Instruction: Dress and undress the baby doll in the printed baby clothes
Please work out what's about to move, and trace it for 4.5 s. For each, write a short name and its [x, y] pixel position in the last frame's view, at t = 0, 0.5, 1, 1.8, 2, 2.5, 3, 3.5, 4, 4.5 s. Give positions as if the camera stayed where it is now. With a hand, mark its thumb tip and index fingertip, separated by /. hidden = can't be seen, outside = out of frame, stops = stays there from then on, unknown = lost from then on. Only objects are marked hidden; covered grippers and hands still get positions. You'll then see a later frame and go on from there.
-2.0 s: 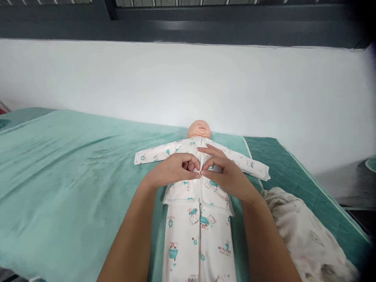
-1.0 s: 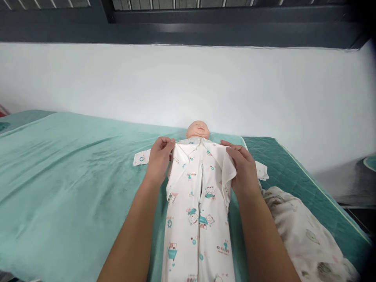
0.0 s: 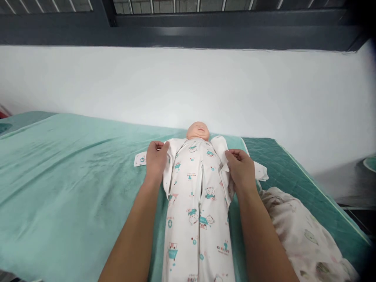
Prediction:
printed baby shirt: [221, 158] [229, 163] [223, 155] [222, 160] [223, 161] [231, 189] [231, 185] [231, 186] [230, 185] [169, 180]
left hand: [168, 142]/[164, 146] [154, 147]/[153, 147] [167, 150]/[174, 143] [161, 150]/[167, 145] [163, 149]/[168, 143] [170, 156]/[177, 144] [166, 160]/[172, 145] stops
right hand: [226, 152]/[226, 152] [240, 154]/[240, 154] [226, 155]/[222, 145] [227, 154]/[223, 152] [226, 155]/[223, 150] [226, 164]/[219, 148] [227, 164]/[223, 151] [227, 165]/[224, 150] [204, 145]/[199, 135] [178, 156]/[176, 147]

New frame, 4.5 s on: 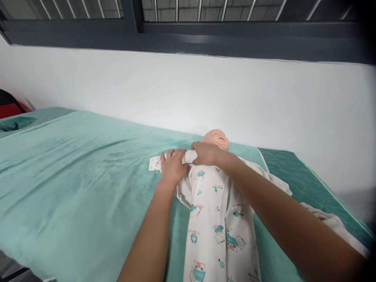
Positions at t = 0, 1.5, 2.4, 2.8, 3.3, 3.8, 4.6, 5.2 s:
baby doll: [216, 143] [224, 145] [220, 141] [217, 141] [213, 140] [208, 136] [204, 137] [207, 139]
printed baby shirt: [184, 186] [186, 190] [266, 185] [266, 188] [268, 187] [266, 188] [277, 191] [278, 193]
left hand: [184, 164]/[188, 151] [184, 159]/[186, 148] [186, 155]/[192, 143] [246, 165]/[244, 166] [246, 167]/[245, 164] [237, 155]/[239, 154] [232, 155]/[234, 153] [235, 159]/[238, 158]
right hand: [195, 162]/[193, 153] [192, 156]/[189, 152] [256, 169]/[250, 160] [253, 167]/[251, 164] [259, 167]/[253, 165] [264, 169]/[260, 166] [270, 166]/[267, 162] unknown

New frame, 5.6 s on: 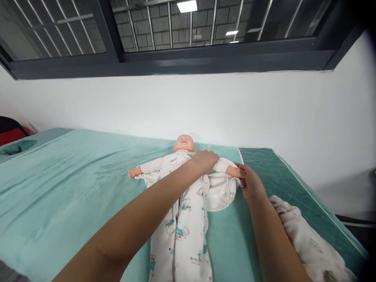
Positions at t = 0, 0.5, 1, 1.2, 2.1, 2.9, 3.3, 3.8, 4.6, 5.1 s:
baby doll: [183, 147] [170, 174] stops
printed baby pants: [180, 223] [180, 223] [167, 217] [165, 220] [169, 228] [170, 228] [169, 229] [169, 230] [167, 250] [168, 260]
left hand: [209, 165]/[213, 163] [202, 160]/[203, 155] [173, 169]/[174, 159] [169, 169]/[175, 162] [180, 177]/[176, 174] [179, 177]/[175, 183] [176, 177]/[172, 187] [174, 176]/[171, 186] [171, 181]/[168, 192] [162, 187]/[156, 202]
right hand: [237, 166]/[234, 163] [231, 164]/[231, 159] [194, 174]/[194, 160] [195, 174]/[192, 162] [189, 183]/[192, 172] [190, 183]/[197, 183] [193, 180]/[202, 187] [196, 181]/[203, 188] [190, 190]/[202, 195] [197, 191]/[203, 191]

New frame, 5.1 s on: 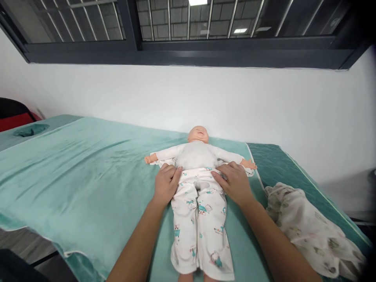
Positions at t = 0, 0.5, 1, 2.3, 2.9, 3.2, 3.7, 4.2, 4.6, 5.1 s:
printed baby pants: [199, 219] [199, 219] [199, 217] [201, 221] [200, 223] [200, 221] [199, 220] [199, 209] [203, 194] [203, 201]
left hand: [180, 168]/[175, 181] [181, 168]/[176, 180] [181, 166]/[177, 179] [192, 187]/[186, 179] [191, 182]/[182, 185] [186, 178]/[182, 182] [175, 189]/[181, 182] [176, 177]/[179, 173] [180, 173]/[186, 168] [178, 190]/[183, 188]
right hand: [213, 173]/[217, 175] [216, 178]/[217, 175] [212, 173]/[212, 167] [205, 186]/[212, 180] [208, 184]/[219, 188] [212, 187]/[218, 186] [217, 192]/[218, 184] [216, 189]/[221, 185] [221, 181]/[221, 179] [215, 189]/[221, 189]

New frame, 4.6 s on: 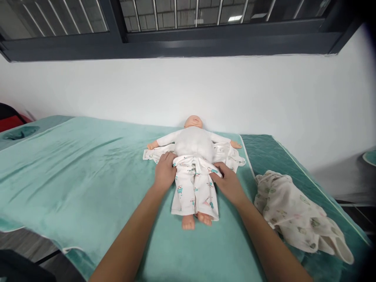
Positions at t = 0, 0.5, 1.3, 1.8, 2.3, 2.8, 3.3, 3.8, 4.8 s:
printed baby pants: [194, 186] [194, 192] [193, 192] [193, 193] [193, 194] [187, 206] outside hidden hidden
left hand: [172, 167]/[178, 162] [170, 184]/[174, 181] [170, 180]/[173, 176] [169, 196]/[172, 197] [184, 237]/[175, 188] [178, 236]/[173, 200] outside/[145, 265] unknown
right hand: [211, 172]/[211, 170] [205, 181]/[211, 180] [205, 188]/[209, 188] [204, 194]/[207, 184] [202, 193]/[208, 197] [193, 250]/[202, 219] unknown

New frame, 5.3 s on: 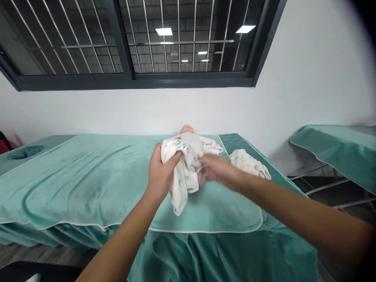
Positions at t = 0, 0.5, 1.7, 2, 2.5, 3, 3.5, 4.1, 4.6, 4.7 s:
baby doll: [192, 142] [192, 142] [186, 141] [168, 138] [137, 148] stops
printed baby shirt: [211, 146] [211, 146] [211, 146] [211, 146] [211, 146] [211, 146] [191, 158] [189, 154] [196, 152] [198, 151]
printed baby pants: [181, 168] [165, 180] [167, 176] [167, 176] [167, 176] [167, 176] [167, 176] [167, 176] [177, 165] [179, 162]
left hand: [179, 152]/[176, 143] [170, 157]/[165, 159] [182, 138]/[185, 139] [160, 130]/[165, 134] [129, 143]/[134, 150] [130, 144]/[126, 150] [131, 145]/[130, 151] [151, 149]/[151, 150] [177, 165]/[180, 154] [179, 163]/[182, 151]
right hand: [195, 158]/[197, 164] [192, 178]/[192, 181] [185, 125]/[190, 130] [172, 118]/[178, 121] [145, 133]/[152, 132] [153, 134]/[159, 134] [196, 144]/[201, 146] [194, 146]/[195, 147] stops

